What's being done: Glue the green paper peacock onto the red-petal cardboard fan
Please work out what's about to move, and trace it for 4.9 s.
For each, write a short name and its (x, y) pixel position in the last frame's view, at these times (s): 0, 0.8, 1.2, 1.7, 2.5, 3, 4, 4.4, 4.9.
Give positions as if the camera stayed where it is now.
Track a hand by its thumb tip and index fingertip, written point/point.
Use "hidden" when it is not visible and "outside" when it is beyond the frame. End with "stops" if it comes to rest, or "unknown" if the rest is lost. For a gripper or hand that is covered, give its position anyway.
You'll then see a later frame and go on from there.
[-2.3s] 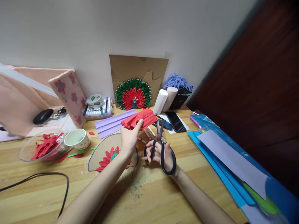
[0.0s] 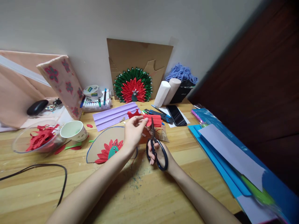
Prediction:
red crinkled paper sheet: (148, 120) (150, 123) (151, 123) (148, 123) (144, 125) (143, 130) (152, 122) (154, 124) (154, 126)
black-handled scissors: hidden (155, 143) (155, 142) (154, 144) (152, 148) (151, 155) (156, 144) stops
left hand: (149, 119)/(145, 118) (148, 120)/(147, 119) (149, 120)/(150, 123) (146, 115)/(146, 117) (146, 117)/(138, 128) (144, 126)/(131, 134) (150, 117)/(144, 124) (150, 121)/(147, 126) (149, 121)/(146, 126)

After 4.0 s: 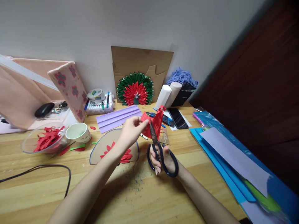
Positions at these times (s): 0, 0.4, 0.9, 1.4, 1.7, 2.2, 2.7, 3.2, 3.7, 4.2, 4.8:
red crinkled paper sheet: (154, 124) (156, 127) (156, 129) (153, 131) (153, 133) (150, 132) (152, 137) (160, 130) stops
black-handled scissors: (157, 147) (159, 148) (159, 147) (158, 147) (158, 147) (157, 146) (156, 149) (157, 148) (158, 144) (165, 139) (159, 145)
small red paper petal: hidden hidden hidden hidden hidden hidden (147, 125) (148, 124) (148, 124) (155, 131) (151, 124)
left hand: (152, 120)/(146, 127) (152, 124)/(149, 129) (151, 124)/(148, 129) (152, 123)/(148, 127) (154, 125)/(150, 129) (152, 122)/(149, 126) (150, 126)/(148, 129) (149, 124)/(147, 127) (151, 125)/(149, 128) (160, 131)/(155, 128) (154, 125)/(150, 123)
right hand: (166, 147)/(153, 157) (170, 145)/(154, 156) (165, 147)/(154, 156) (166, 149)/(152, 156) (163, 147)/(153, 156) (154, 148)/(151, 154) (155, 149)/(151, 155) (154, 149)/(152, 154) (153, 142)/(153, 149) (171, 133)/(156, 143) (163, 146)/(152, 153)

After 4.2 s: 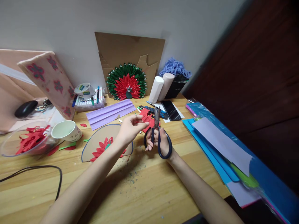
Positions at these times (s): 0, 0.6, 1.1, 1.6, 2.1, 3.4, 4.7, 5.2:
black-handled scissors: (157, 131) (151, 138) (150, 138) (149, 138) (158, 131) (150, 141) (149, 139) (156, 130)
small red paper petal: (147, 124) (142, 118) (142, 117) (141, 117) (143, 120) (144, 116) stops
left hand: (152, 124)/(146, 121) (145, 118)/(141, 116) (145, 118)/(142, 116) (145, 118)/(143, 116) (149, 121)/(147, 122) (147, 116)/(145, 119) (146, 116)/(146, 120) (146, 115)/(147, 118)
right hand: (162, 126)/(148, 137) (154, 139)/(145, 147) (154, 140)/(145, 147) (149, 142)/(144, 146) (150, 128)/(147, 136) (153, 139)/(143, 148) (147, 141)/(142, 146) (153, 132)/(156, 134)

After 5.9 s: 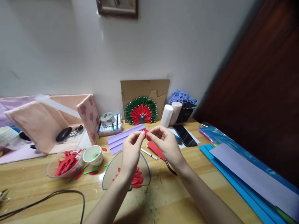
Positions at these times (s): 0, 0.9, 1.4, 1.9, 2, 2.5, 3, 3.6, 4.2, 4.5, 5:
small red paper petal: (146, 133) (144, 135) (144, 137) (146, 136) (145, 135) (145, 137) (146, 137) (146, 139) (146, 141) stops
left hand: (146, 132)/(148, 133) (142, 138)/(144, 132) (144, 142)/(148, 133) (143, 140)/(148, 134) (140, 139)/(146, 133) (143, 142)/(148, 133) (143, 141)/(147, 137) (142, 141)/(147, 140) (142, 144)/(146, 141) (145, 146)/(148, 141) (145, 145)/(147, 139)
right hand: (147, 134)/(149, 134) (149, 137)/(146, 134) (151, 138)/(148, 137) (152, 136)/(148, 134) (153, 136)/(149, 134) (150, 139)/(146, 136) (151, 139)/(147, 138) (151, 140)/(149, 140) (150, 143)/(146, 139) (152, 143)/(146, 141) (151, 144)/(146, 144)

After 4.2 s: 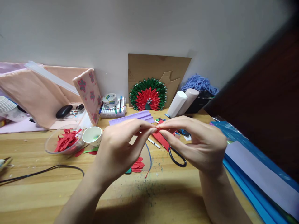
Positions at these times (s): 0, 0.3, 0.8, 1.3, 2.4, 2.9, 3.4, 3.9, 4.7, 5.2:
left hand: (153, 133)/(158, 130) (156, 136)/(162, 130) (159, 135)/(163, 128) (156, 131)/(159, 135) (155, 138)/(159, 132) (156, 131)/(160, 129) (155, 134)/(160, 135) (155, 137)/(160, 134) (160, 135)/(162, 133) (163, 135)/(165, 140)
right hand: (163, 132)/(159, 128) (165, 133)/(160, 130) (165, 135)/(161, 134) (164, 134)/(160, 132) (160, 130)/(162, 129) (164, 126)/(163, 128) (160, 129)/(158, 130) (159, 130)/(157, 131) (163, 135)/(163, 130) (166, 141)/(164, 136)

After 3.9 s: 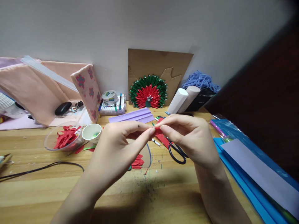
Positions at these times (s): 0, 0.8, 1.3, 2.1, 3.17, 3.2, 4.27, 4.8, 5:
small red paper petal: (157, 129) (161, 128) (162, 130) (166, 132) (165, 134) (165, 134) (159, 130) stops
left hand: (156, 135)/(160, 131) (160, 132)/(163, 130) (164, 133)/(166, 137) (159, 138)/(164, 135) (161, 140)/(165, 138) (161, 141)/(165, 138) (164, 130)/(168, 139) (163, 129)/(166, 131) (164, 129)/(167, 135)
right hand: (160, 127)/(157, 128) (164, 132)/(164, 127) (166, 138)/(165, 133) (165, 132)/(167, 131) (170, 136)/(170, 136) (170, 137)/(170, 137) (170, 139)/(166, 141) (169, 136)/(164, 137) (169, 137)/(162, 136)

